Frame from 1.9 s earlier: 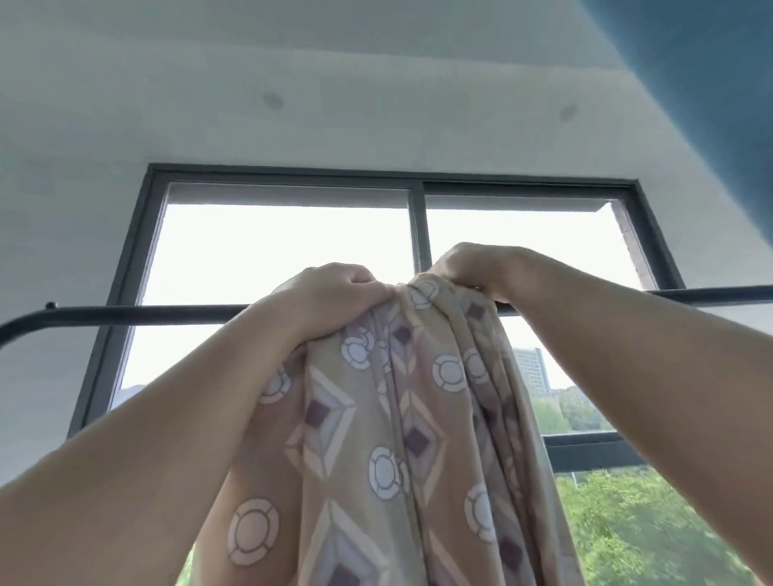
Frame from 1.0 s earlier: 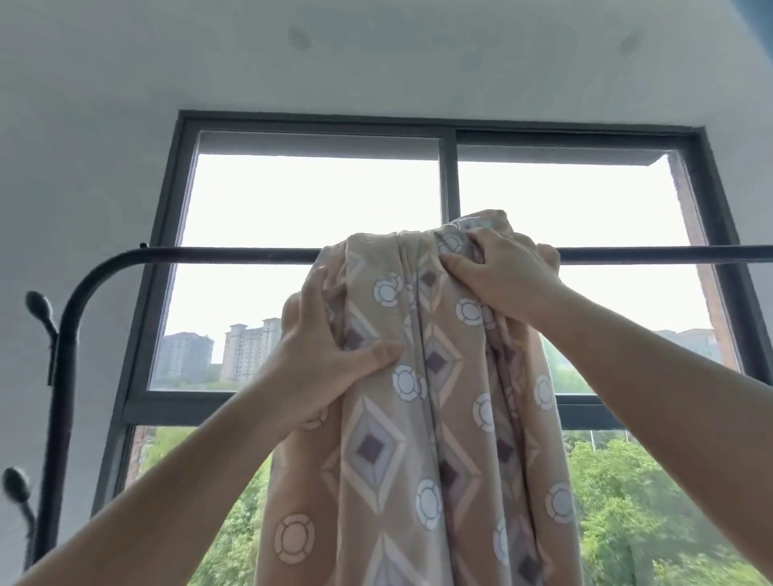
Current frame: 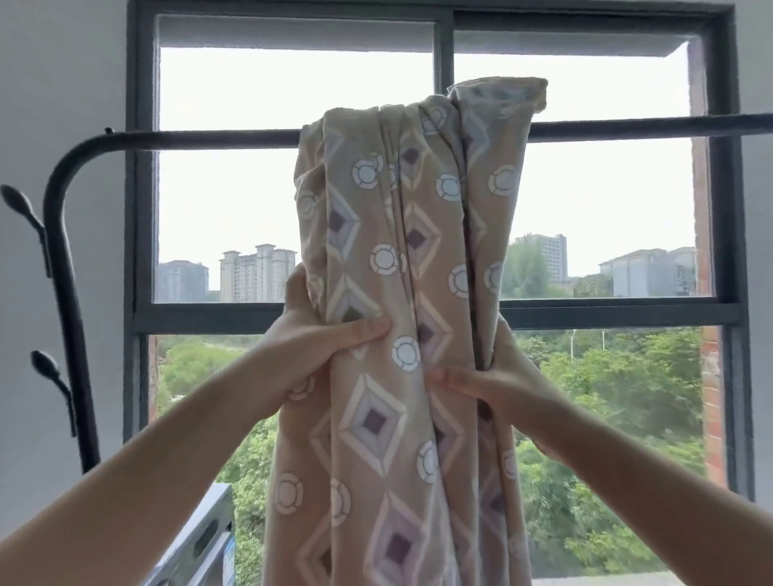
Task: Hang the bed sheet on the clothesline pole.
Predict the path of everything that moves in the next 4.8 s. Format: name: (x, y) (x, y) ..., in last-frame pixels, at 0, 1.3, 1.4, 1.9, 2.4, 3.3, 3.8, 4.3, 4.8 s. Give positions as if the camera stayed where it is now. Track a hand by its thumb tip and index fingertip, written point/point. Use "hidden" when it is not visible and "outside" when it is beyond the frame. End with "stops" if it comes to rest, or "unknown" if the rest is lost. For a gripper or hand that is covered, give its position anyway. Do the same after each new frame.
beige patterned bed sheet: (401, 344) (416, 247) (415, 255) (423, 263) (421, 290) (412, 356) (406, 273) (376, 284) (378, 279)
left hand: (405, 332)/(340, 264) (356, 84)/(339, 101) (346, 136)/(340, 156) (348, 117)/(337, 150) (408, 189)/(344, 128) (373, 316)/(371, 294) (361, 75)/(363, 17) (324, 129)/(321, 153) (309, 106)/(303, 123)
right hand: (422, 378)/(442, 311) (455, 88)/(459, 92) (449, 125)/(452, 147) (455, 102)/(468, 134) (455, 158)/(482, 116) (467, 306)/(460, 299) (445, 86)/(448, 91) (406, 118)/(418, 137) (433, 98)/(442, 143)

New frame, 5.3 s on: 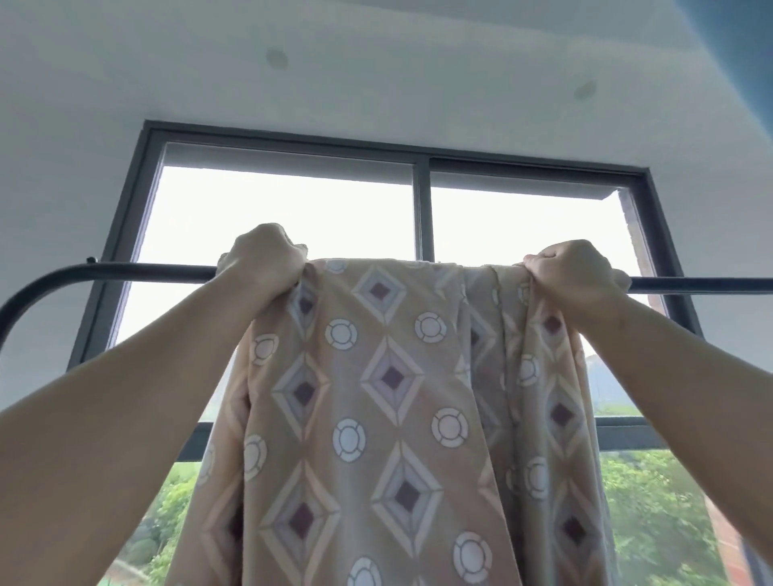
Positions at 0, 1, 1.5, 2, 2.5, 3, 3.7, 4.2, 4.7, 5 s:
beige patterned bed sheet: (405, 429) (451, 417) (455, 426) (456, 425) (464, 424) (470, 424) (465, 422) (464, 416) (461, 423) (461, 415)
left hand: (300, 244)/(292, 254) (403, 251)/(397, 273) (406, 248)/(406, 271) (357, 238)/(362, 257) (415, 260)/(420, 262) (357, 244)/(356, 242) (260, 257)/(260, 238) (394, 251)/(386, 269) (322, 250)/(331, 256) (360, 250)/(362, 248)
right hand: (531, 252)/(528, 281) (474, 268)/(467, 281) (455, 262)/(454, 273) (488, 260)/(475, 282) (481, 259)/(469, 275) (484, 262)/(469, 265) (492, 267)/(475, 270) (492, 259)/(478, 272) (502, 257)/(485, 267) (468, 260)/(458, 261)

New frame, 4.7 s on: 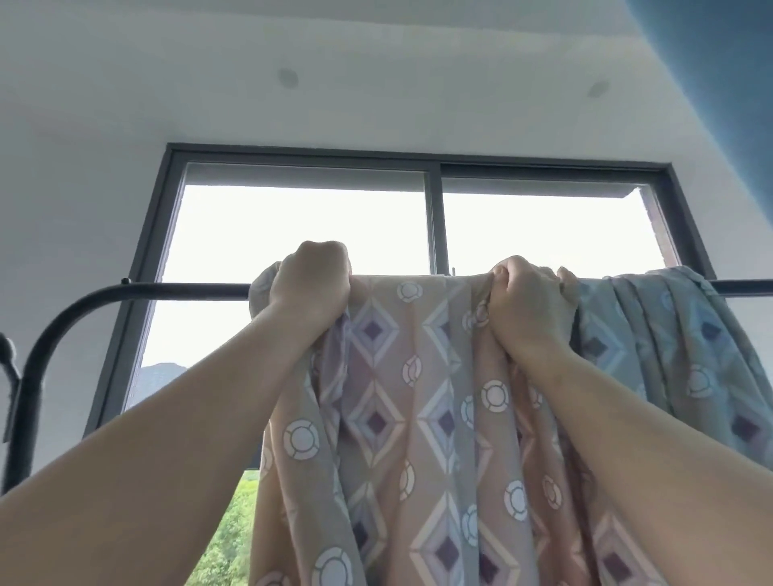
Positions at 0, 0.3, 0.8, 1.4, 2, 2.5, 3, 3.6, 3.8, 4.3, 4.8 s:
beige patterned bed sheet: (471, 435) (470, 427) (463, 429) (456, 433) (456, 434) (463, 428) (471, 428) (463, 428) (456, 430) stops
left hand: (327, 264)/(338, 270) (365, 263)/(368, 261) (353, 270)/(358, 283) (396, 268)/(396, 285) (326, 274)/(328, 287) (365, 275)/(366, 289) (368, 265)/(365, 282) (341, 275)/(339, 292) (335, 272)/(333, 295) (323, 271)/(321, 289) (322, 271)/(320, 293)
right hand: (508, 265)/(492, 276) (473, 270)/(464, 271) (540, 280)/(534, 284) (502, 273)/(496, 275) (423, 277)/(406, 274) (403, 275)/(410, 285) (434, 271)/(434, 287) (414, 285)/(409, 297) (444, 277)/(439, 286) (377, 280)/(376, 293) (424, 266)/(422, 276)

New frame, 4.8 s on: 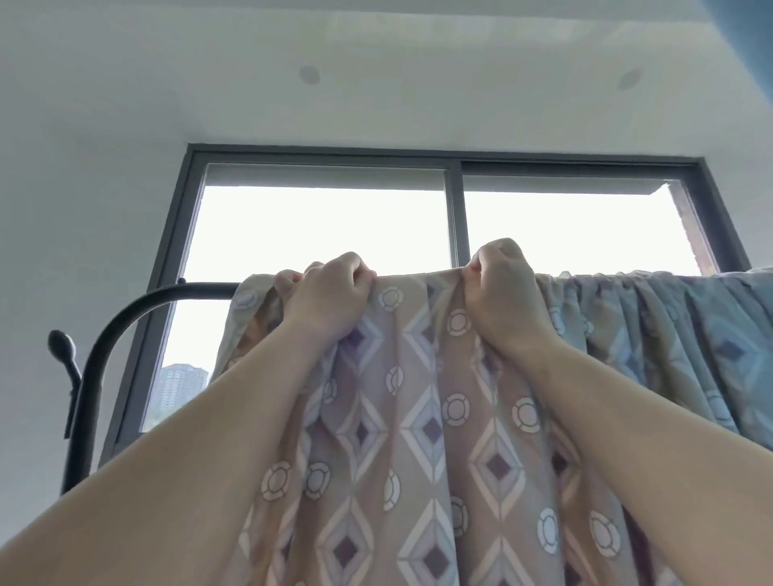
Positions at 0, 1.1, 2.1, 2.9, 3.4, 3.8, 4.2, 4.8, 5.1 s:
beige patterned bed sheet: (507, 435) (505, 438) (515, 440) (499, 437) (407, 430) (331, 444) (309, 425) (276, 425) (293, 419)
left hand: (362, 265)/(361, 288) (330, 262)/(338, 277) (385, 266)/(390, 289) (354, 269)/(363, 282) (199, 273)/(189, 266) (182, 277)/(176, 274) (160, 326)/(158, 313) (90, 277)/(98, 264) (204, 262)/(217, 275)
right hand: (472, 258)/(468, 269) (446, 275)/(436, 272) (481, 274)/(473, 277) (448, 269)/(438, 264) (347, 270)/(336, 271) (297, 272)/(293, 279) (276, 274)/(274, 281) (248, 269)/(254, 271) (290, 267)/(285, 264)

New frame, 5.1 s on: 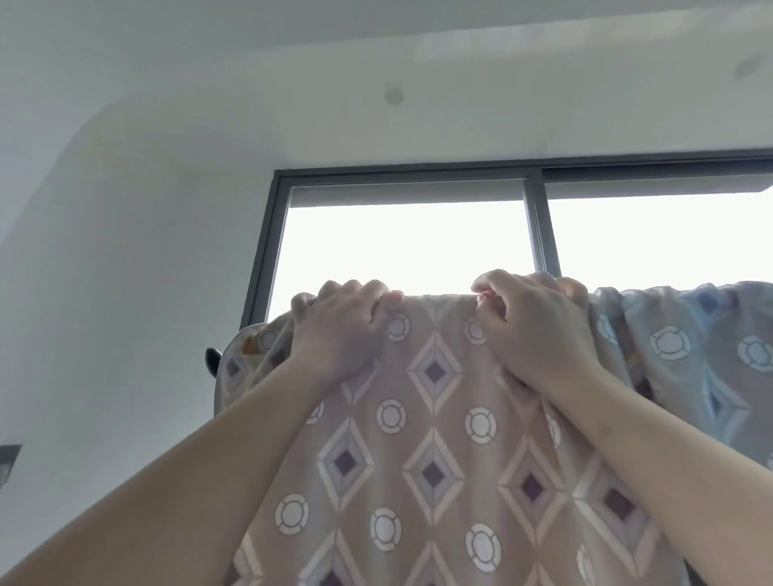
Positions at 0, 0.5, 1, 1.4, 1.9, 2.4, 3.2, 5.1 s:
beige patterned bed sheet: (495, 447) (493, 453) (657, 468) (771, 468) outside outside outside outside
left hand: (391, 284)/(386, 295) (391, 286)/(399, 293) (717, 291)/(691, 278) outside outside outside outside outside
right hand: (484, 287)/(467, 283) (445, 287)/(428, 269) (734, 281)/(698, 280) outside outside outside outside outside

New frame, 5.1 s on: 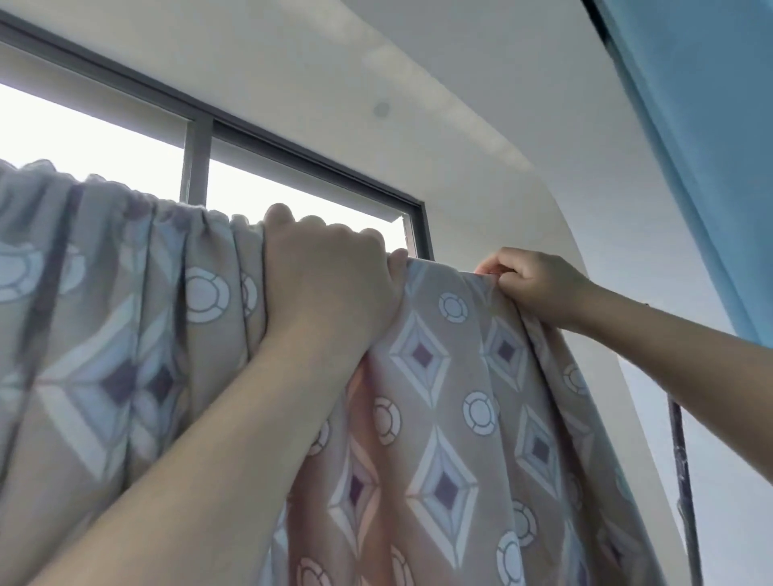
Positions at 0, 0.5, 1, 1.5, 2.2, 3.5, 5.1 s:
beige patterned bed sheet: (338, 423) (351, 410) (331, 381) (452, 430) (418, 381) (414, 374) (351, 366)
right hand: (491, 275)/(470, 279) (484, 277)/(468, 279) (535, 263)/(498, 264) (535, 265)/(503, 275) (586, 259)/(568, 274) (559, 284)/(564, 284) (526, 274)/(505, 259)

